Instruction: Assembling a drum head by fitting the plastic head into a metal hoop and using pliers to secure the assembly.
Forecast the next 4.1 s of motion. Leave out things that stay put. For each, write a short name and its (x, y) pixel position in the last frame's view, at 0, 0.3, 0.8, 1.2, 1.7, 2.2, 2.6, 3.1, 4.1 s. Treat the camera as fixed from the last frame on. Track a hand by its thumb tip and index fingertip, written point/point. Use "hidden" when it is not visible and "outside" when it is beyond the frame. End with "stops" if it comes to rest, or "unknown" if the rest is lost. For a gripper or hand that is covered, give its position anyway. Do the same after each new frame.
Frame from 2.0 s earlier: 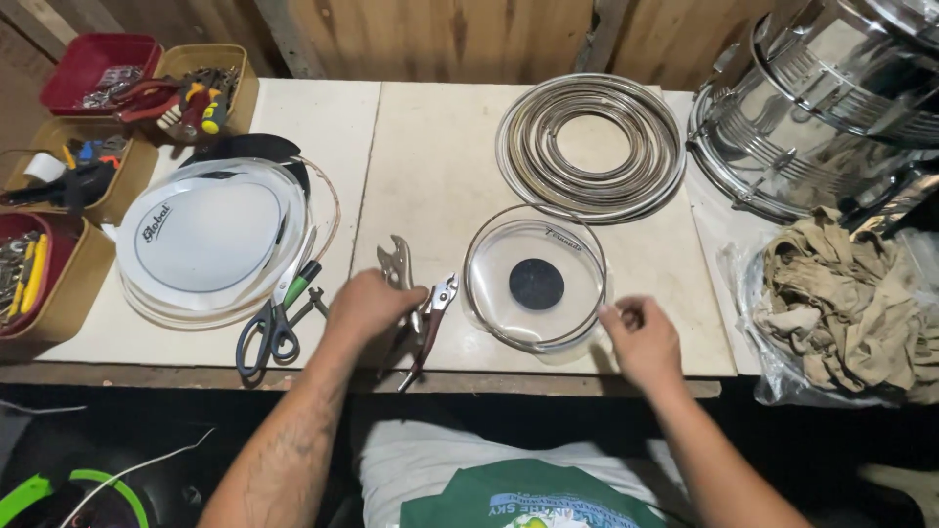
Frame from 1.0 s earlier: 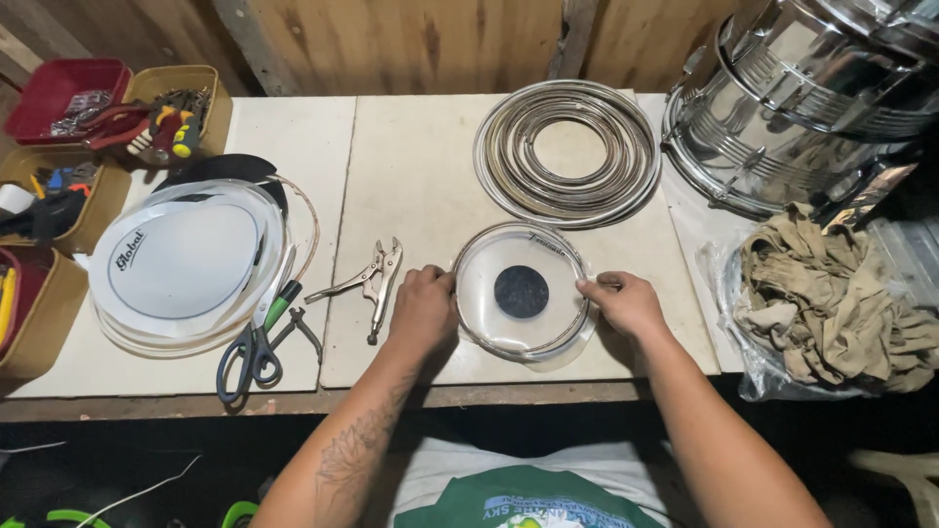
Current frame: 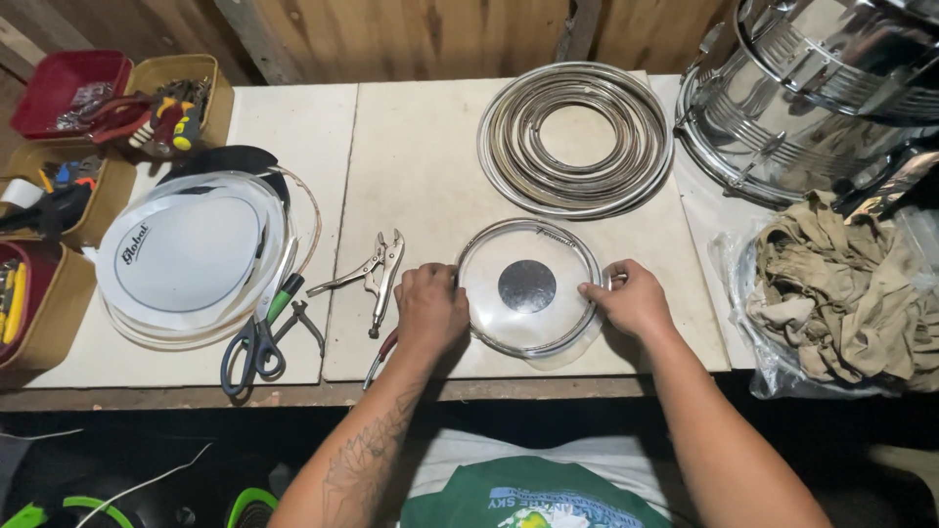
clear drum head with black dot and metal hoop: (527, 286) (526, 288) (530, 286) (552, 271) (567, 280) (573, 268) (566, 273) (535, 249) (536, 296)
left hand: (461, 294)/(454, 274) (468, 336)/(458, 333) (483, 339)/(471, 335) (492, 337)/(474, 310) (491, 337)/(469, 318) (492, 343)/(485, 325) (504, 355)/(503, 343) (504, 335)/(495, 322) (518, 389)/(518, 411)
right hand: (585, 290)/(607, 278) (588, 291)/(606, 280) (592, 294)/(610, 275) (632, 296)/(661, 239) (672, 325)/(716, 272) (684, 304)/(708, 242) (669, 285)/(676, 233) (540, 365)/(538, 346) (539, 352)/(550, 381)

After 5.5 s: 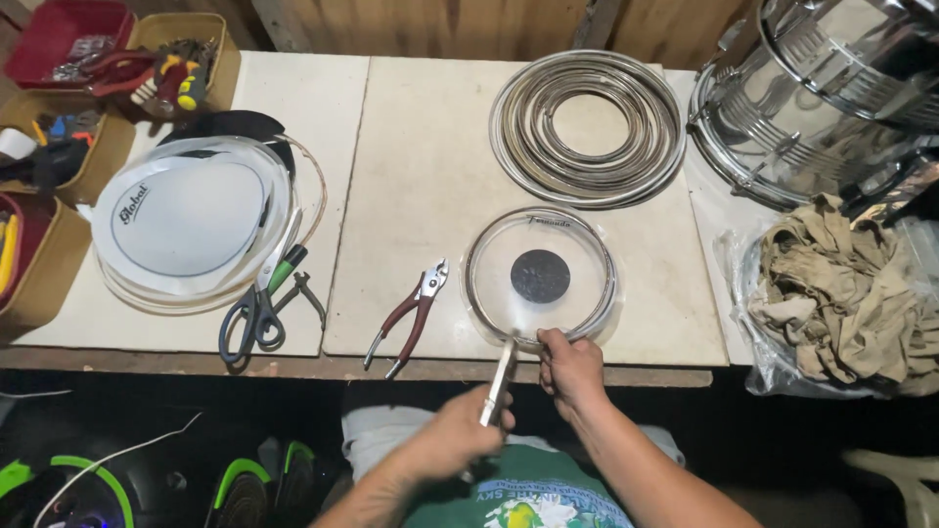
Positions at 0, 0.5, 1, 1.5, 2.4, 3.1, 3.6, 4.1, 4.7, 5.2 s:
silver locking pliers: (496, 390) (521, 398) (523, 397) (524, 395) (527, 396) (519, 392) (520, 392) (522, 392) stops
left hand: (498, 442)/(512, 412) (521, 437)/(522, 429) (525, 432)/(521, 428) (527, 431)/(514, 429) (533, 429)/(522, 427) (526, 433)/(515, 424) (529, 434)/(525, 422) (531, 432)/(526, 426) (537, 426)/(532, 435) (539, 428)/(534, 435)

